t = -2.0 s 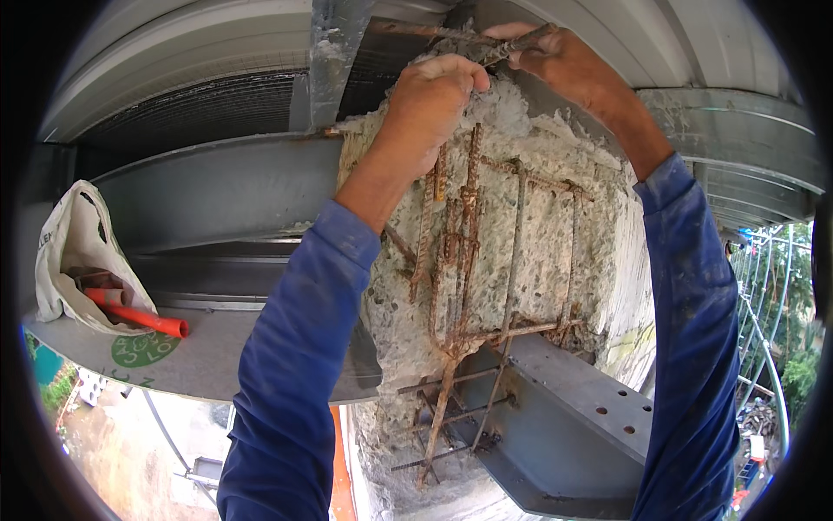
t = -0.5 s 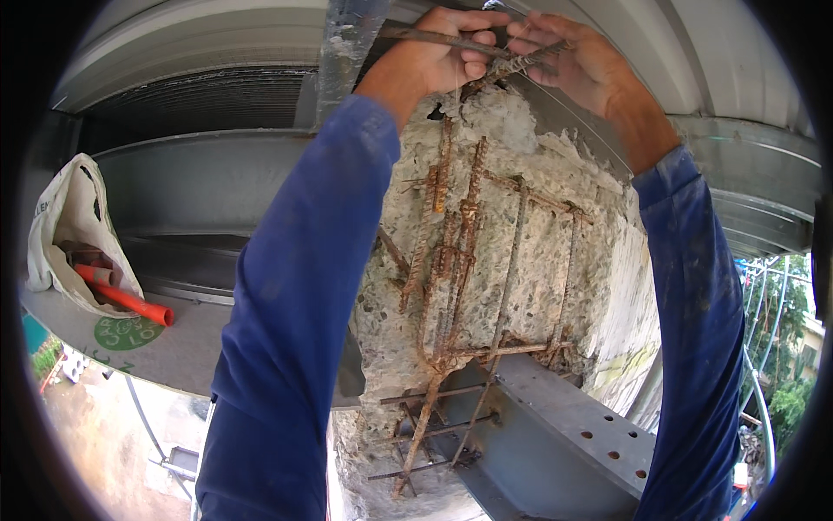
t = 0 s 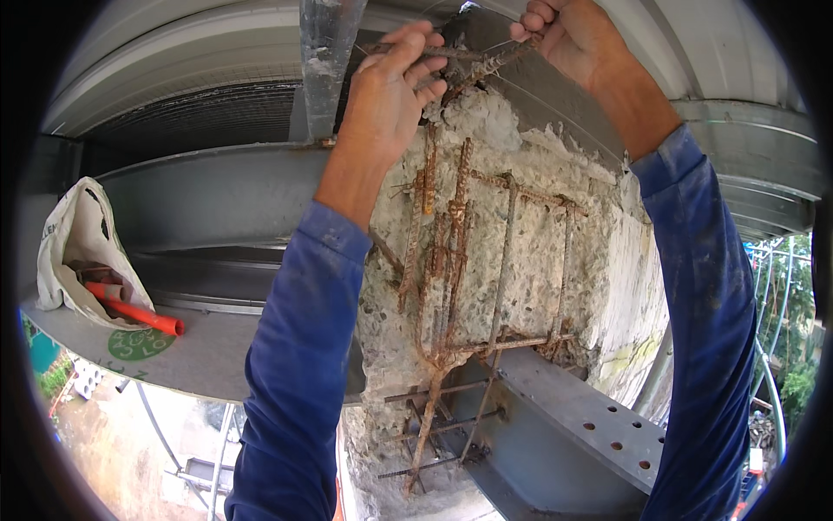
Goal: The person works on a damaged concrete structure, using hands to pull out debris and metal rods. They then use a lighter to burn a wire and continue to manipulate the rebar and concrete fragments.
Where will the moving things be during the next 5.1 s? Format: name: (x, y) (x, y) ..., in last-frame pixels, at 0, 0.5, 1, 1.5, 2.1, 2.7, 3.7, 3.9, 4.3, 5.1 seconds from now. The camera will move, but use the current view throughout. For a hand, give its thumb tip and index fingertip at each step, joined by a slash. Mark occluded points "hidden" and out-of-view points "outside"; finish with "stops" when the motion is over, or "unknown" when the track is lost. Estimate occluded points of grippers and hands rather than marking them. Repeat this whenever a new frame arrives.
thin tie wire: (488, 51) (489, 66) (488, 73) (487, 74) (498, 52) (517, 63) (530, 130) (531, 148) (497, 74) (505, 66)
left hand: (413, 41)/(425, 30) (417, 26)/(428, 33) (409, 27)/(424, 37) (414, 29)/(428, 42) (435, 30)/(446, 40) (439, 41)/(448, 46) (507, 81)/(514, 86) (505, 80)/(509, 82) (474, 71)/(478, 74) (476, 32)/(459, 33)
right hand: outside (563, 56)/(552, 52) (550, 64)/(547, 60) (544, 65)/(541, 63) (550, 58)/(550, 64) (567, 62)/(565, 74) (581, 204)/(576, 216) (585, 262)/(582, 275) (674, 228)/(692, 220) (507, 24)/(495, 34)

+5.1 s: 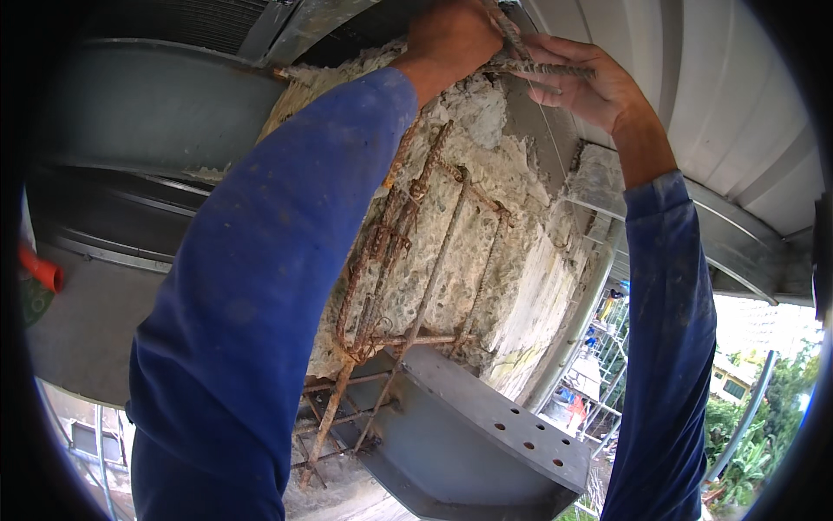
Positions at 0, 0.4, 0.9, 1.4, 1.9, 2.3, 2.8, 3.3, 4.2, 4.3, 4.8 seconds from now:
thin tie wire: (518, 68) (522, 66) (540, 101) (512, 105) (509, 57) (509, 55) (518, 71) (515, 107) (508, 55) (511, 55) (522, 43)
left hand: (508, 25)/(488, 17) (493, 20)/(481, 23) (507, 109)/(502, 110) (517, 71)/(510, 74) (474, 30)/(479, 29) (508, 31)/(496, 28) (458, 36)/(448, 26) (516, 78)/(516, 90) (487, 31)/(481, 33) (505, 30)/(484, 26) (506, 30)/(479, 32)
right hand: (551, 36)/(528, 36) (547, 39)/(532, 37) (566, 150)/(571, 141) (500, 261)/(503, 249) (571, 54)/(547, 50) (542, 37)/(524, 36) (578, 101)/(573, 97) (517, 167)/(519, 155) (558, 39)/(536, 35) (548, 32)/(528, 31) (560, 52)/(552, 46)

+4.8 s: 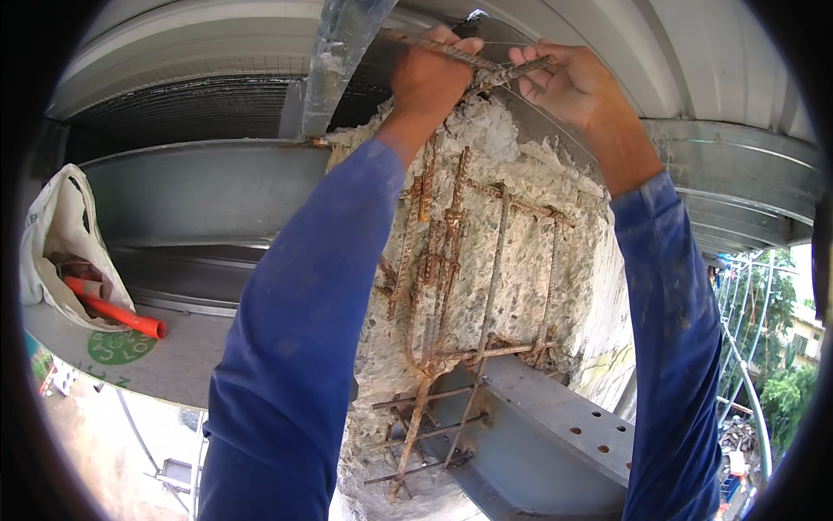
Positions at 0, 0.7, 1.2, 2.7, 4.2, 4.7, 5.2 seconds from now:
thin tie wire: (498, 52) (505, 121) (489, 77) (507, 119) (491, 91) (485, 91) (498, 90)
left hand: (478, 48)/(459, 57) (504, 96)/(507, 97) (459, 76)/(463, 77) (505, 95)/(509, 100) (478, 125)/(483, 130) (442, 133)/(450, 133) (481, 139)/(486, 137)
right hand: (535, 46)/(526, 43) (535, 184)/(535, 170) (567, 96)/(558, 86) (530, 156)/(531, 145) (503, 90)/(505, 84) (510, 92)/(507, 83) (502, 92)/(504, 82)

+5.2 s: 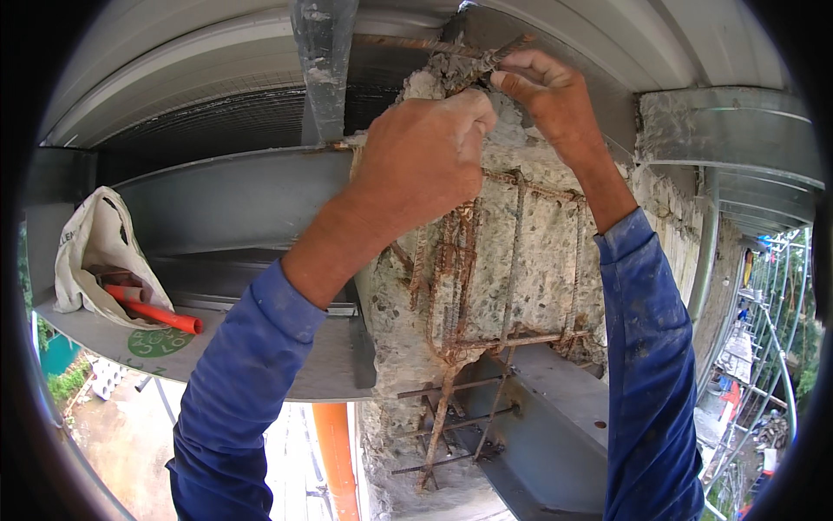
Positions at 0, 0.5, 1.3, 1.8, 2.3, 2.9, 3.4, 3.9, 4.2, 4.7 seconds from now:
thin tie wire: (487, 76) (499, 77) (479, 83) (470, 76) (484, 83) (470, 56) (473, 47) (481, 49) (486, 60) (492, 64)
left hand: (470, 126)/(478, 123) (463, 134)/(480, 131) (426, 141)/(450, 134) (429, 107)/(436, 98) (457, 90)/(465, 82) (449, 62)/(443, 54) (447, 51)/(448, 50) (460, 54)/(462, 56) (471, 61)/(471, 57) (480, 69)/(480, 58)
right hand: (495, 77)/(499, 67) (521, 73)/(525, 58) (508, 89)/(508, 70) (511, 96)/(507, 71) (509, 99)/(504, 71) (505, 102)/(503, 70) (512, 99)/(510, 68) (510, 101)/(510, 68) (506, 100)/(509, 70) (498, 73)/(504, 71)

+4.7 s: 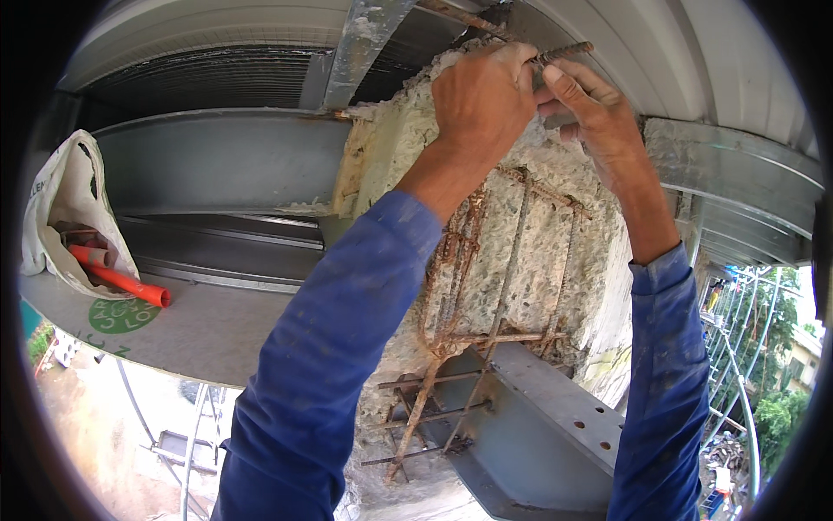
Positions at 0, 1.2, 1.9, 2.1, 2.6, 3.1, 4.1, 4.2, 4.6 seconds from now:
thin tie wire: (538, 63) (529, 61) (528, 61) (527, 63) (527, 61) (521, 62) (513, 62) (514, 61) (535, 63)
left hand: (526, 64)/(525, 54) (506, 61)/(504, 63) (511, 58)/(505, 69) (510, 62)/(508, 61) (499, 58)/(497, 55) (445, 28)/(458, 27) (471, 76)/(472, 79) (448, 77)/(452, 77) (431, 164)/(419, 143)
right hand: (548, 74)/(542, 71) (546, 79)/(548, 75) (544, 81)/(548, 77) (544, 81)/(548, 77) (544, 80)/(546, 74) (544, 81)/(549, 73) (533, 73)/(541, 70) (531, 83)/(548, 71) (542, 152)/(565, 133)

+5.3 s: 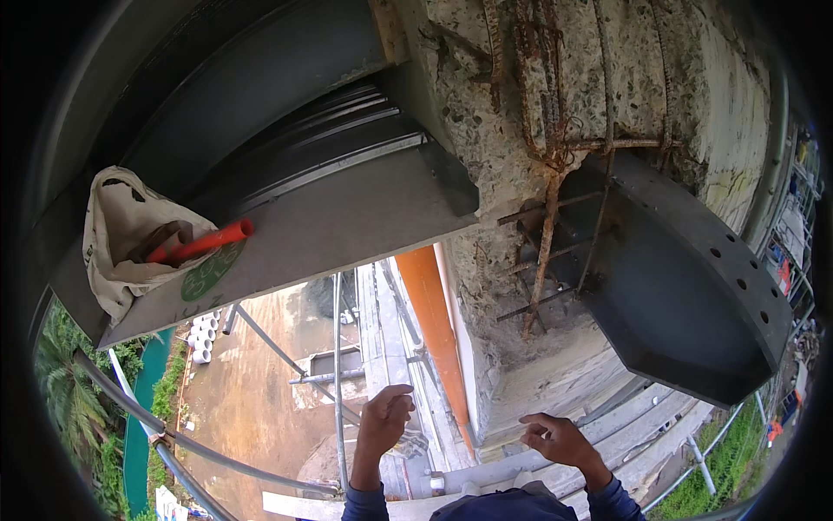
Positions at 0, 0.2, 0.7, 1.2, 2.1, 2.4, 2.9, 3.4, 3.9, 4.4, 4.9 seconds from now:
spool of white line on a wooden stick: (436, 483) (436, 483) (436, 483) (436, 483) (436, 483) (436, 483) (440, 478) (466, 468) (487, 473) (502, 473) (497, 476)
left hand: (407, 403)/(412, 394) (450, 426)/(454, 423) (469, 416)/(470, 409) (440, 432)/(441, 427) (440, 493)/(433, 493) (451, 495)/(448, 495) (451, 486)/(436, 481) (473, 473)/(469, 464) (490, 471)/(497, 473) (508, 469)/(504, 470) (495, 473)/(499, 470)
right hand: (525, 441)/(524, 424) (508, 500)/(507, 486) (517, 476)/(515, 461) (562, 477)/(564, 468) (555, 472)/(557, 464) (541, 471)/(543, 455) (526, 470)/(530, 455) (525, 477)/(529, 464) (497, 462)/(503, 469) (507, 467)/(508, 473) (497, 464)/(499, 468)

